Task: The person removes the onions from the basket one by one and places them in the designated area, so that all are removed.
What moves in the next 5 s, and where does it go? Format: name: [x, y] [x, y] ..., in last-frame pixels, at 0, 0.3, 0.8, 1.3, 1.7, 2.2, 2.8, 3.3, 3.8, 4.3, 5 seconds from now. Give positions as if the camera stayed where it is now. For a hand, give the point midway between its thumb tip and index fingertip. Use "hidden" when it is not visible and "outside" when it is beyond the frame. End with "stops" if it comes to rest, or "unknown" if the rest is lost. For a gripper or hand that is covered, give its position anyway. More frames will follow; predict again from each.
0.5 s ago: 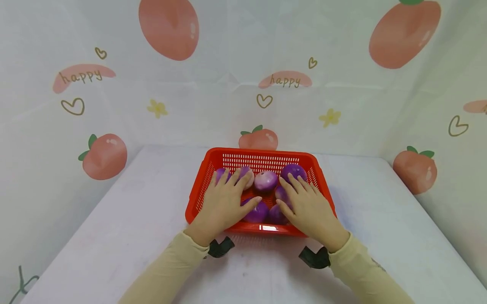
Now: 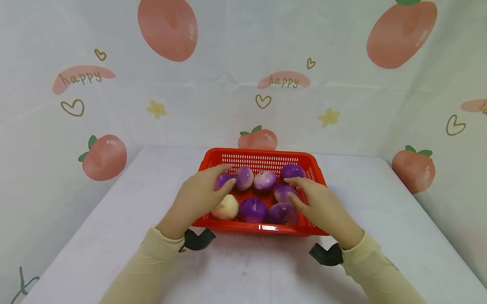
purple and cream onion: [283, 214] [283, 214] [283, 214] [283, 214] [283, 214] [281, 213] [283, 209] [305, 178] [332, 160] [342, 158] [339, 163]
left hand: [232, 176] [202, 160] [193, 170] [198, 179] stops
right hand: [285, 191] [287, 192] [278, 201] [278, 205] [281, 212] [281, 215] [281, 212] [306, 177] [335, 158] [346, 158] [349, 156]

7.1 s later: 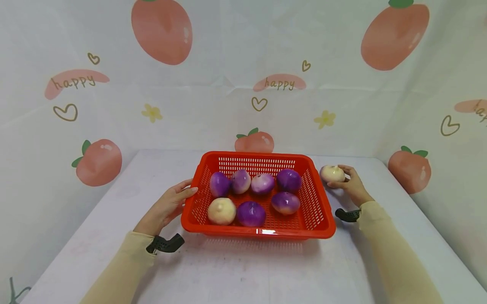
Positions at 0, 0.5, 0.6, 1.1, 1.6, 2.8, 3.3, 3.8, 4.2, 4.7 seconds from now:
right hand: [334, 175] [334, 175] [334, 175] [333, 176] [333, 175] [346, 149] [292, 161] [256, 194] [251, 204] [248, 212]

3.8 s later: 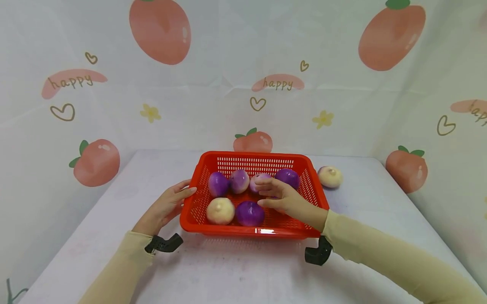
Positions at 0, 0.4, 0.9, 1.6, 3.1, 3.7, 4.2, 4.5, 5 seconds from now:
deep purple onion: [250, 214] [250, 214] [250, 214] [249, 213] [346, 134] [361, 153] [360, 170] [355, 175] [354, 177]
right hand: [255, 193] [250, 203] [247, 211] [245, 213] [349, 131] [363, 148] [362, 166] [358, 171] [356, 173]

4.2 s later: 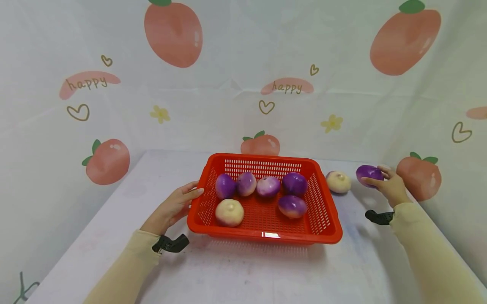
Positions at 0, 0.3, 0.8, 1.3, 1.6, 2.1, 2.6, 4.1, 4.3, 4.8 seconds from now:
deep purple onion: [370, 176] [365, 180] stops

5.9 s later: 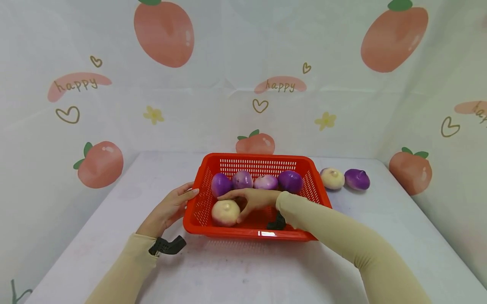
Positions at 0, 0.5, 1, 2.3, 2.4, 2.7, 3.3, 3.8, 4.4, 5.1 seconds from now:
cream-topped onion: [226, 213] [227, 211] [228, 203] [364, 140] [374, 145] [389, 160] [388, 179] [385, 182] stops
right hand: [223, 212] [224, 210] [226, 203] [369, 140] [381, 145] [394, 158] [394, 178] [390, 181] unknown

